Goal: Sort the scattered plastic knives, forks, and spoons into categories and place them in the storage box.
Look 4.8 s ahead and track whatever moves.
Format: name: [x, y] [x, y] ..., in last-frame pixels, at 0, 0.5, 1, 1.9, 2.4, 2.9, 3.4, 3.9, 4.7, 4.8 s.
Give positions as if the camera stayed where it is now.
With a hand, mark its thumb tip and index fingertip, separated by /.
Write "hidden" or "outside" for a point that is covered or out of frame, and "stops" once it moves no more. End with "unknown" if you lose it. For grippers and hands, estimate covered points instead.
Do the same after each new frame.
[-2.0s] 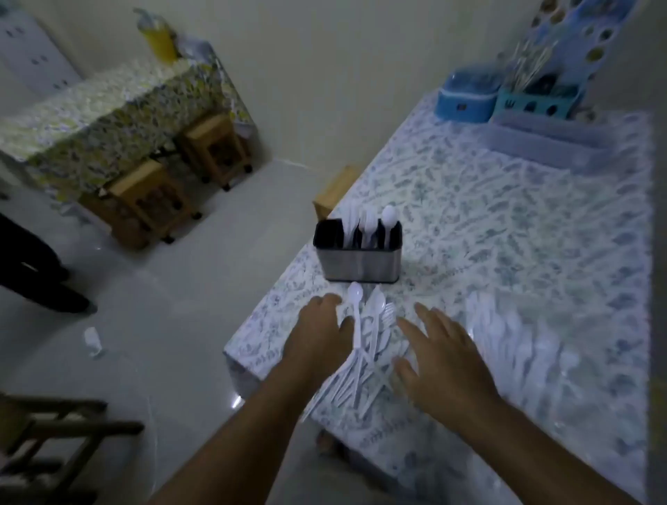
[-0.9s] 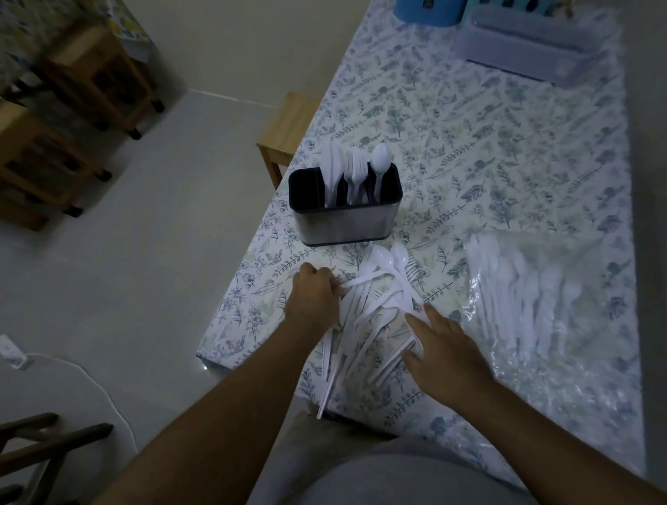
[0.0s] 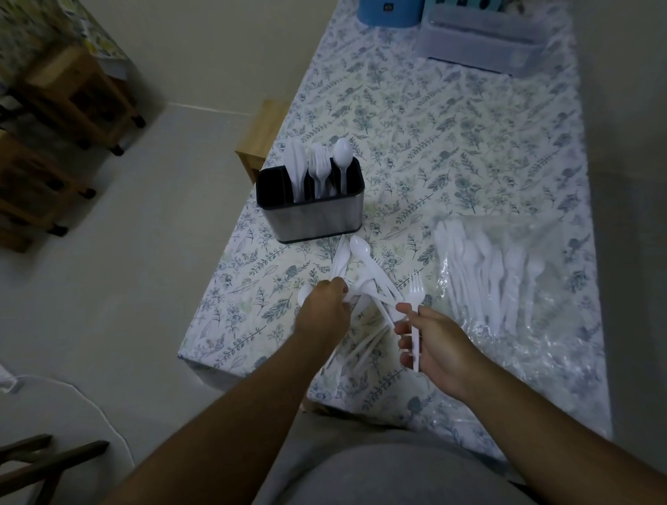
white plastic fork: [416, 321] [396, 333] [419, 337] [385, 352] [389, 336] [424, 278] stops
bunch of white plastic knives: [342, 269] [342, 269] [342, 269] [342, 269] [342, 269] [368, 323] [394, 333] [382, 312] [399, 313] [396, 314]
left hand: [347, 301]/[344, 288] [376, 349]/[375, 329] [368, 301]/[370, 290] [370, 334]/[379, 328] [330, 348]/[323, 336] [362, 328]/[367, 317] [342, 320]/[337, 324] [367, 333]/[367, 332] [377, 323]/[371, 329] [349, 297]/[344, 299]
right hand: [407, 316]/[395, 309] [384, 323]/[371, 327] [410, 330]/[396, 329] [377, 342]/[369, 339] [382, 329]/[382, 326] [365, 319]/[358, 322] [382, 335]/[375, 318] [366, 312]/[360, 320] [382, 313]/[377, 326] [385, 311]/[380, 325]

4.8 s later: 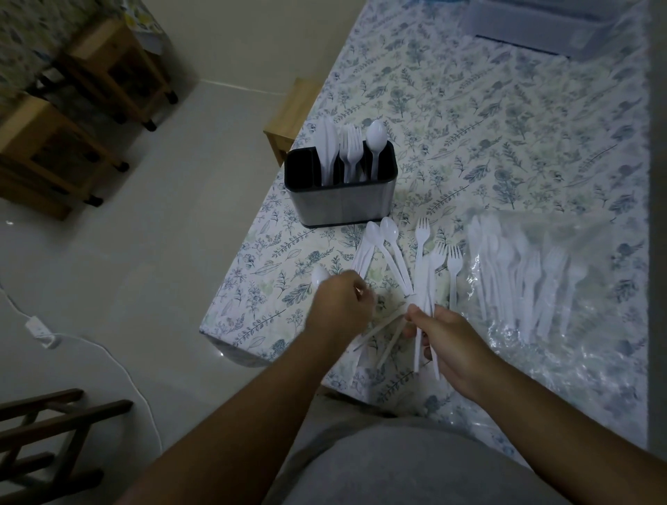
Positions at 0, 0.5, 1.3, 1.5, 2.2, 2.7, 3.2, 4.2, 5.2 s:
bunch of white plastic knives: [422, 309] [434, 305] [420, 283] [389, 288] [467, 308] [469, 317] [469, 329] [449, 255] [326, 120]
left hand: [372, 287]/[367, 289] [368, 278]/[361, 294] [353, 296]/[353, 298] [363, 294]/[371, 294] [351, 291]/[349, 288] [413, 327]/[399, 317] [410, 337]/[397, 337] [398, 279]/[426, 284] [320, 134]/[322, 112]
right hand: [409, 306]/[402, 319] [411, 307]/[408, 312] [408, 292]/[403, 287] [387, 303]/[384, 294] [445, 303]/[440, 317] [444, 304]/[438, 321] [439, 323]/[436, 329] [420, 267]/[417, 266] [331, 126]/[321, 117]

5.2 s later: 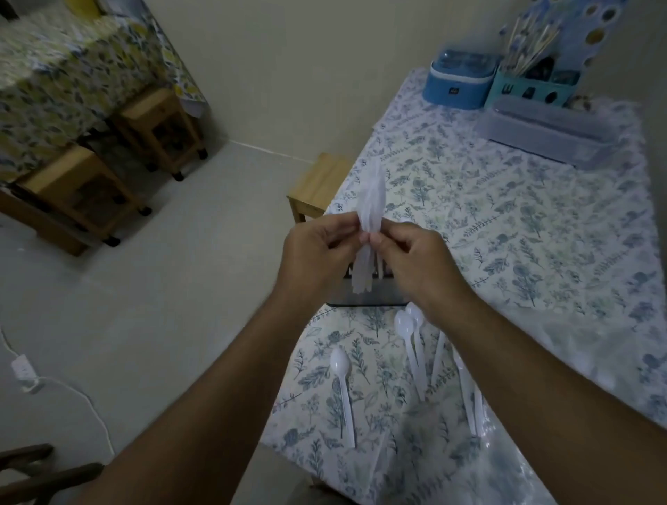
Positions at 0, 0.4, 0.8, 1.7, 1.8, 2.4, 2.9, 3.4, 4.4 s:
white plastic fork: [484, 372] [484, 372] [484, 372] [484, 372] [484, 372] [484, 372] [484, 366] [482, 368] [391, 233]
white plastic fork: [470, 375] [470, 375] [470, 375] [470, 375] [470, 375] [470, 382] [508, 425] [487, 372] [391, 233]
white plastic fork: hidden hidden hidden [450, 330] [453, 334] [519, 388] [515, 423] [493, 373] [391, 233]
bunch of white plastic knives: [368, 224] [361, 216] [356, 240] stops
left hand: [362, 238]/[365, 218] [350, 236]/[352, 218] [337, 263]/[336, 236] [436, 346]/[427, 344] [440, 350]/[435, 355] [460, 351]/[456, 362] [483, 353]/[475, 364] [481, 365]/[480, 376] [388, 229]/[386, 210]
right hand: [373, 232]/[363, 221] [362, 231]/[365, 218] [370, 275]/[378, 254] [491, 402]/[478, 391] [492, 396]/[481, 385] [511, 404]/[494, 411] [503, 408]/[492, 403] [479, 385]/[476, 377] [391, 233]/[390, 230]

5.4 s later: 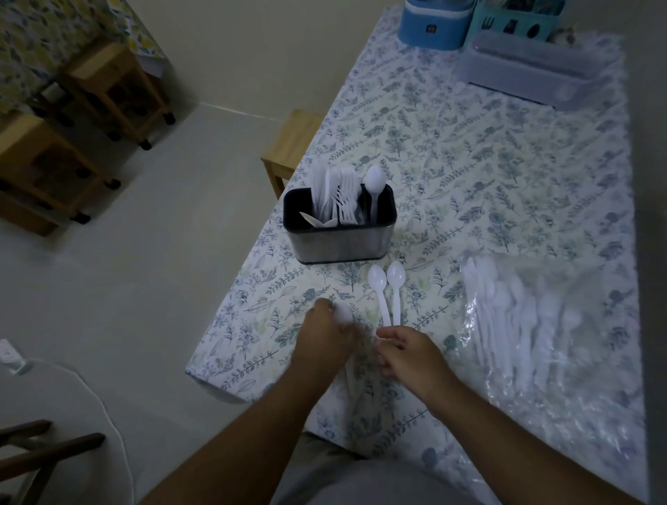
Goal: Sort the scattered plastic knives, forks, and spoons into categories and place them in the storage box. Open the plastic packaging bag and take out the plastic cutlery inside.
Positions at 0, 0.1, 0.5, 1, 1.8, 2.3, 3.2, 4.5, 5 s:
white plastic spoon: [346, 335] [349, 331] [409, 317] [422, 335] [429, 322] [415, 199] hidden hidden hidden
white plastic spoon: [381, 297] [381, 297] [381, 281] [412, 327] [427, 319] [415, 199] hidden hidden hidden
white plastic spoon: [396, 294] [396, 294] [396, 294] [396, 294] [424, 314] [413, 200] hidden hidden hidden
clear plastic bag: [542, 349] [542, 349] [542, 349] [542, 349] [542, 349] [542, 349] [534, 374] [541, 365] [547, 371]
bunch of mixed white plastic cutlery: [518, 323] [518, 323] [518, 323] [518, 323] [518, 323] [518, 323] [518, 323] [561, 316] [556, 325]
left hand: [357, 317]/[339, 310] [357, 314]/[342, 311] [391, 281]/[378, 290] [397, 298]/[400, 305] [421, 302]/[418, 299] [405, 193]/[414, 179] [497, 444]/[499, 406] [432, 401]/[446, 400] [440, 386]/[448, 393]
right hand: [375, 342]/[372, 333] [379, 344]/[375, 333] [408, 332]/[396, 332] [413, 317]/[404, 316] [435, 319]/[420, 291] [412, 211]/[423, 177] [548, 435]/[531, 415] [463, 397]/[455, 394] [466, 395]/[468, 403]

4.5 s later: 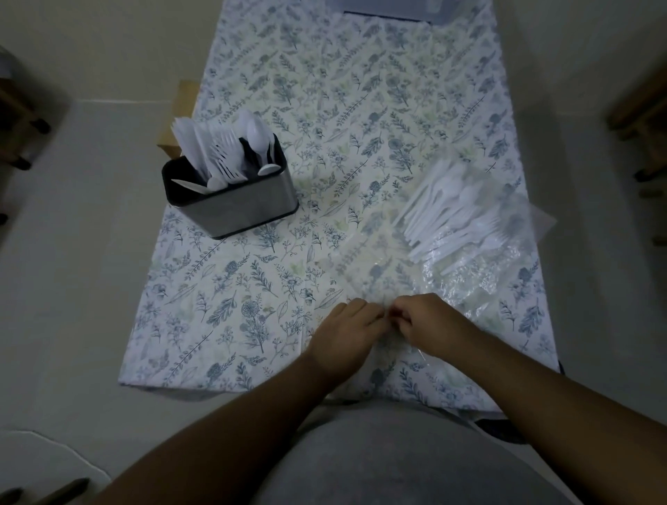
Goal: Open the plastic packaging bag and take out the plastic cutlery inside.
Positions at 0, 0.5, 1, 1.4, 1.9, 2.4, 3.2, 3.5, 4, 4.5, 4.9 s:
clear plastic bag: [448, 266] [452, 268] [434, 260] [425, 264] [385, 285] [383, 291] [396, 294] [399, 300] [399, 307] [407, 296] [408, 309]
bunch of mixed white plastic cutlery: [453, 217] [449, 226] [436, 224] [430, 222] [411, 248] [398, 254] [394, 270] [381, 278] [378, 279] [364, 279] [361, 294]
left hand: [369, 330]/[381, 324] [371, 314]/[381, 318] [366, 347]/[371, 346] [356, 341]/[353, 337] [299, 283]/[321, 292] [323, 283]/[301, 245] [333, 292]/[329, 261] [306, 305]/[316, 271] [295, 288]/[301, 259] [298, 311]/[308, 278] [298, 309]/[311, 280]
right hand: [395, 317]/[389, 317] [396, 314]/[398, 320] [406, 291]/[413, 298] [418, 276]/[414, 271] [342, 312]/[341, 306] [417, 274]/[417, 237] [425, 249]/[416, 247] [427, 265]/[422, 261] [419, 280]/[411, 278] [412, 271]/[401, 268] [404, 288]/[393, 274]

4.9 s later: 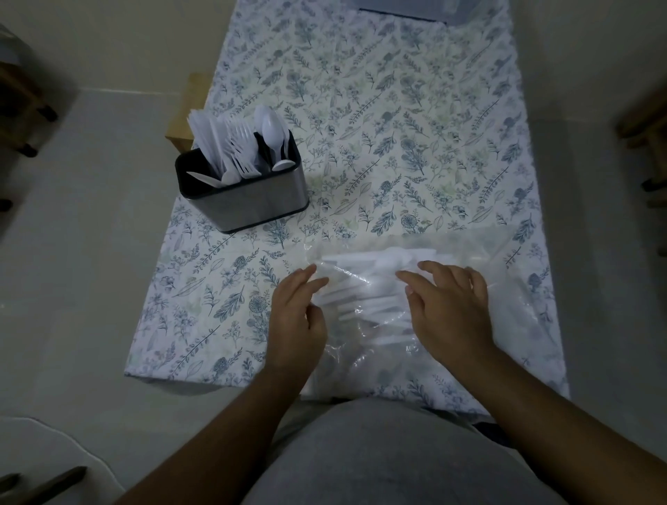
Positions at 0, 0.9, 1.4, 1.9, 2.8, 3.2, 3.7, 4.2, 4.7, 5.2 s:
clear plastic bag: [422, 310] [426, 304] [435, 304] [427, 305] [434, 295] [432, 293] [433, 292] [435, 290] [448, 265] [444, 253]
bunch of mixed white plastic cutlery: [373, 294] [362, 301] [360, 302] [349, 307] [361, 308] [372, 302] [376, 302] [364, 302] [333, 297] [300, 303]
left hand: [307, 306]/[321, 277] [316, 308]/[308, 274] [309, 303]/[305, 271] [318, 306]/[306, 276] [363, 331]/[349, 286] [380, 321]/[347, 276] [375, 316]/[353, 294] [356, 321]/[337, 304] [308, 333]/[291, 323] [284, 354]/[269, 350]
right hand: [415, 289]/[404, 274] [404, 286]/[396, 282] [390, 272]/[386, 270] [386, 283]/[377, 281] [385, 304]/[368, 294] [391, 304]/[375, 279] [389, 300]/[378, 272] [394, 297]/[383, 269] [401, 265]/[391, 240] [371, 295]/[355, 247]

